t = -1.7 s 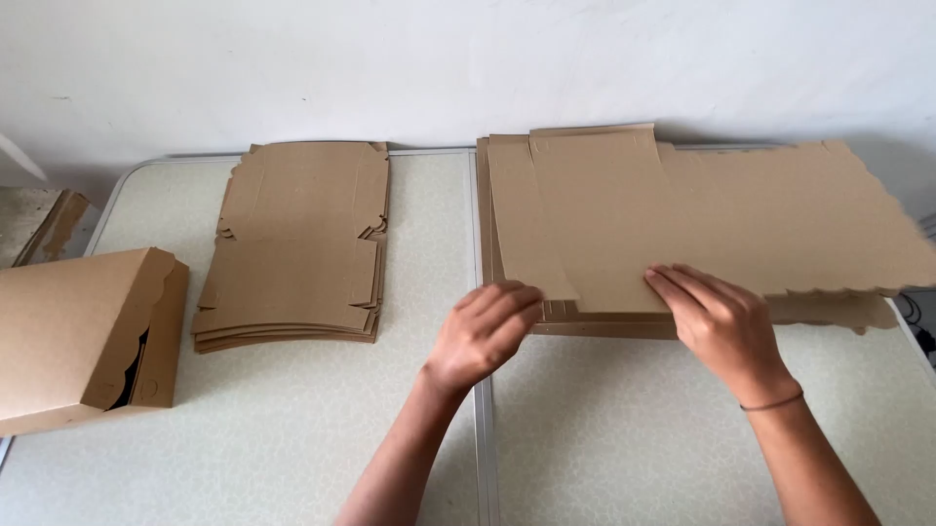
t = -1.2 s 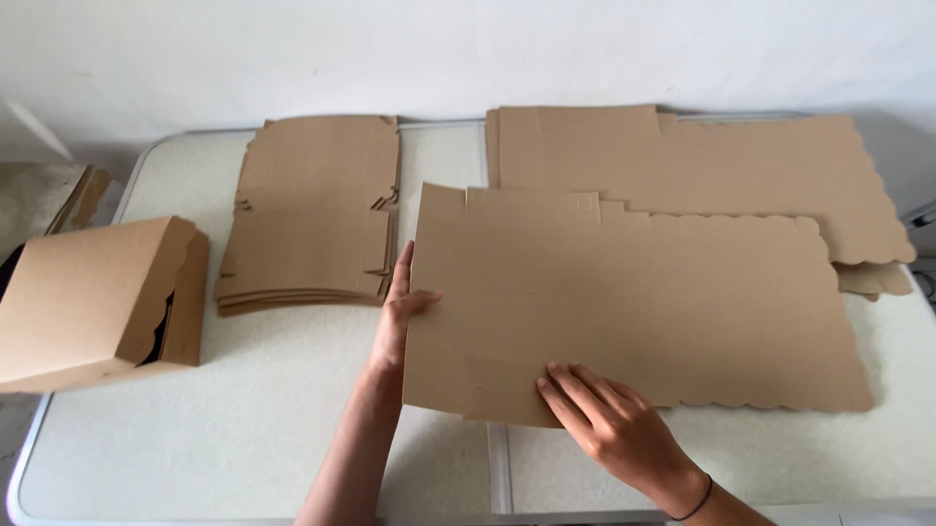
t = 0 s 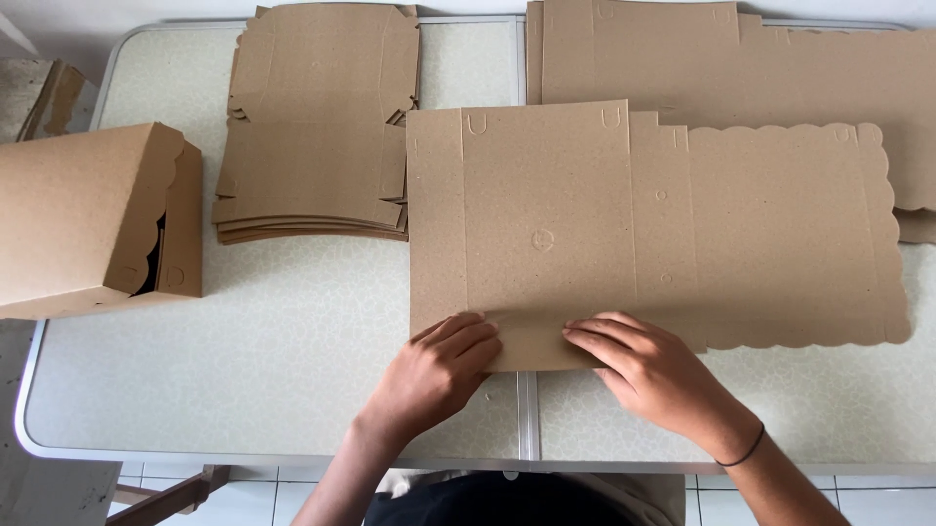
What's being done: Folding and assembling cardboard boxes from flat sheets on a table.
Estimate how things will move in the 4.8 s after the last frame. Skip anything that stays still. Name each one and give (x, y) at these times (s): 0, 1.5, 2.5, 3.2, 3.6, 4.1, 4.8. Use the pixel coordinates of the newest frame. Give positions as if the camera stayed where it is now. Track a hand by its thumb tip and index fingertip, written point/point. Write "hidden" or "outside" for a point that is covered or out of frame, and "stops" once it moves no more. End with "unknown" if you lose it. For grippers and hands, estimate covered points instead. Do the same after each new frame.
left hand: (494, 355)/(494, 351) (439, 368)/(437, 327) (482, 399)/(473, 348) (499, 387)/(523, 329) (509, 380)/(521, 312) (515, 380)/(509, 304) (527, 376)/(512, 294)
right hand: (593, 357)/(565, 333) (462, 411)/(455, 329) (581, 368)/(549, 343) (577, 310)/(562, 295) (599, 339)/(581, 329) (585, 351)/(566, 316) (569, 364)/(569, 301)

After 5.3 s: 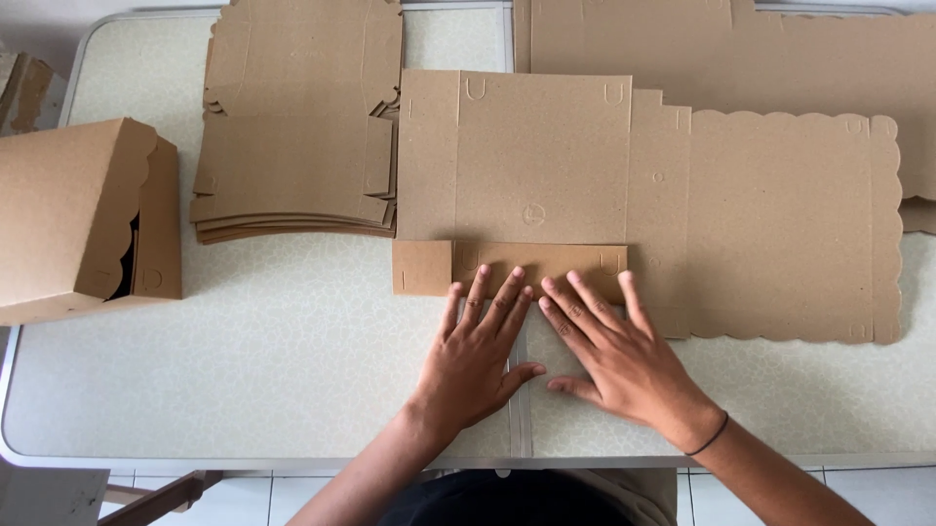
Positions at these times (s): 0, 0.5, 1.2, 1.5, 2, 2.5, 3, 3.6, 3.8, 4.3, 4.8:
scalloped cardboard box sheet: (649, 216) (651, 220) (652, 216) (655, 216) (644, 239) (638, 235) (646, 234) (643, 231) (642, 229) (643, 230) (635, 234)
left hand: (554, 378)/(529, 292) (551, 372)/(534, 290) (534, 360)/(510, 295) (534, 365)/(511, 297) (616, 347)/(604, 331) (620, 327)/(612, 318) (634, 316)/(640, 314) (619, 353)/(625, 315) (621, 360)/(638, 315) (625, 358)/(629, 323) (679, 378)/(688, 370)
right hand: (537, 393)/(541, 303) (534, 402)/(538, 304) (579, 388)/(591, 302) (662, 361)/(660, 294) (642, 365)/(644, 310) (649, 342)/(644, 316) (652, 317)/(654, 300) (627, 370)/(638, 319) (630, 366)/(638, 318) (639, 368)/(650, 325) (739, 378)/(737, 337)

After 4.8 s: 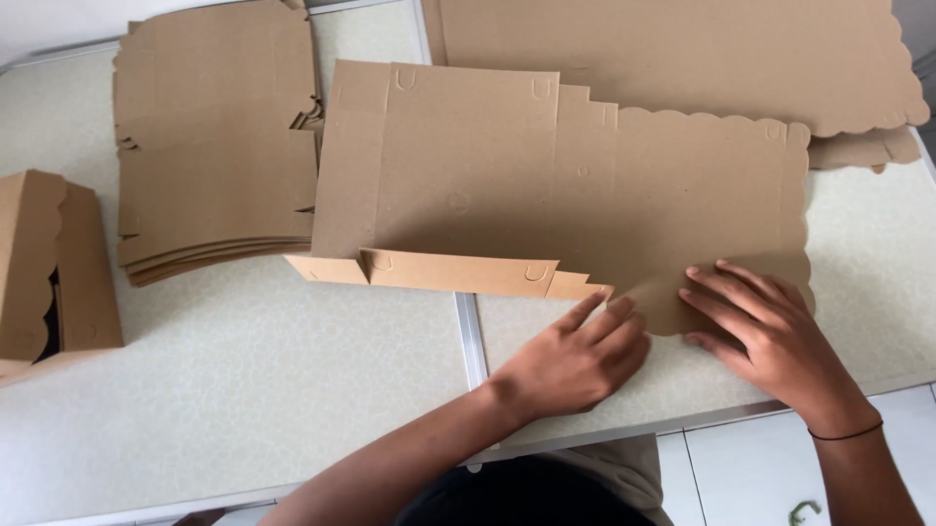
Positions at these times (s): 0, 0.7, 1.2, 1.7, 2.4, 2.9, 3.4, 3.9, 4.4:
scalloped cardboard box sheet: (570, 210) (568, 204) (566, 203) (567, 194) (566, 187) (567, 185) (560, 184) (557, 189) (552, 191)
left hand: (626, 348)/(635, 339) (632, 282)/(645, 297) (663, 278)/(680, 288) (622, 270)/(635, 286) (678, 336)/(703, 275) (682, 343)/(701, 263) (694, 339)/(697, 253) (689, 346)/(691, 258) (696, 340)/(693, 258)
right hand: (691, 336)/(684, 297) (709, 287)/(695, 286) (723, 287)/(691, 273) (705, 299)/(711, 266) (721, 262)/(716, 249) (718, 250)/(709, 239) (679, 322)/(706, 252) (684, 311)/(702, 246) (696, 294)/(692, 247)

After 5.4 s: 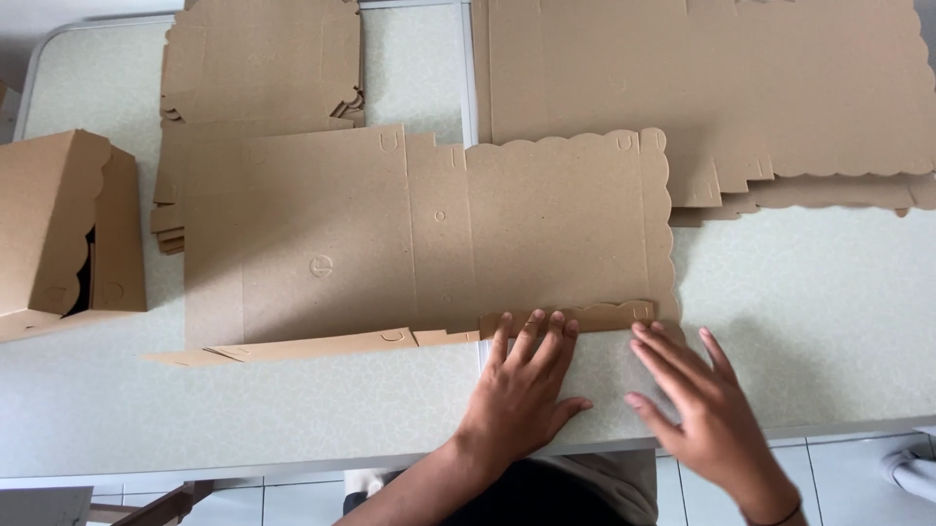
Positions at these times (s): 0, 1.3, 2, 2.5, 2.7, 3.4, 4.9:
scalloped cardboard box sheet: (434, 251) (436, 252) (436, 249) (474, 260) (493, 262) (426, 250) (330, 277)
left hand: (592, 406)/(570, 324) (653, 380)/(661, 316) (629, 353)/(652, 292) (573, 386)/(568, 412) (556, 415)/(533, 442) (311, 376)/(315, 401) (205, 408)/(210, 446)
right hand: (628, 401)/(631, 343) (676, 314)/(674, 303) (670, 328)/(674, 302) (664, 445)/(666, 433) (652, 474)/(641, 411) (545, 362)/(555, 308) (436, 429)/(448, 428)

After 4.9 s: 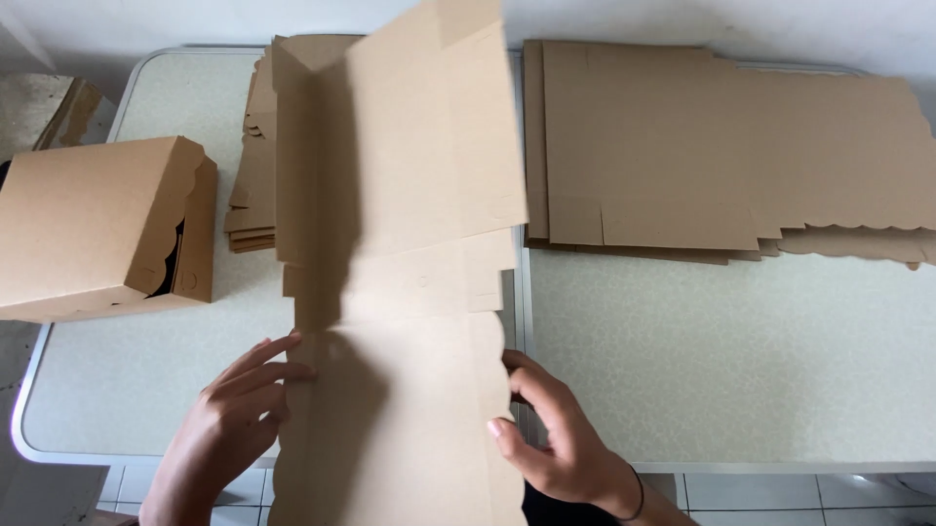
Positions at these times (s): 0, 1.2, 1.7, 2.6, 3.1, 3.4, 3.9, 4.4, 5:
scalloped cardboard box sheet: (398, 278) (555, 259) (574, 284) (572, 274) (570, 270) (569, 272) (573, 277) (576, 274) (578, 269)
left hand: (266, 391)/(268, 426) (469, 411)/(476, 387) (459, 381)/(447, 404) (516, 401)/(497, 329) (532, 426)/(492, 344) (529, 423)/(483, 345) (517, 442)/(467, 356) (515, 430)/(469, 356) (573, 373)/(562, 359)
right hand: (492, 420)/(501, 421) (558, 371)/(524, 351) (532, 376)/(528, 372) (526, 352)/(507, 333) (515, 410)/(498, 352) (514, 411)/(490, 358) (515, 419)/(491, 362) (581, 403)/(571, 339) (603, 379)/(594, 354)

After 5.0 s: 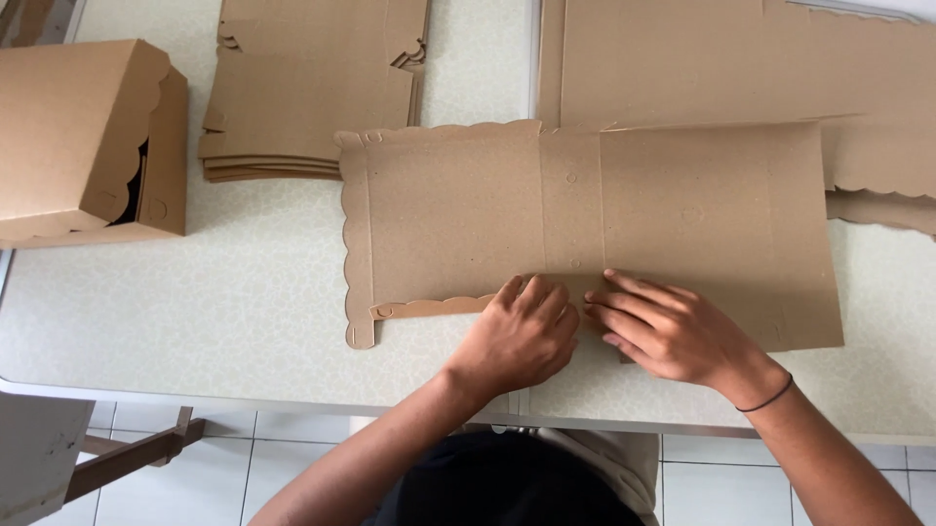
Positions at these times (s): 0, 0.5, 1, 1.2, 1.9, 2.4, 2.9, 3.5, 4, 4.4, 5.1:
scalloped cardboard box sheet: (585, 222) (588, 219) (586, 212) (585, 210) (588, 212) (575, 208) (569, 206) (567, 200) (566, 175) (559, 175) (558, 174)
left hand: (570, 331)/(559, 316) (562, 292)/(585, 272) (573, 352)/(574, 302) (564, 353)/(573, 298) (561, 376)/(560, 306) (618, 380)/(626, 309) (608, 328)/(600, 338) (623, 352)/(653, 307) (640, 367)/(647, 277) (642, 370)/(638, 276) (657, 365)/(637, 270)
right hand: (602, 339)/(594, 313) (597, 297)/(591, 242) (600, 321)/(594, 304) (589, 319)/(594, 310) (599, 330)/(594, 301) (634, 376)/(636, 306) (645, 368)/(645, 323) (676, 275)/(681, 284) (670, 264)/(675, 237) (679, 270)/(688, 226) (654, 321)/(669, 272)

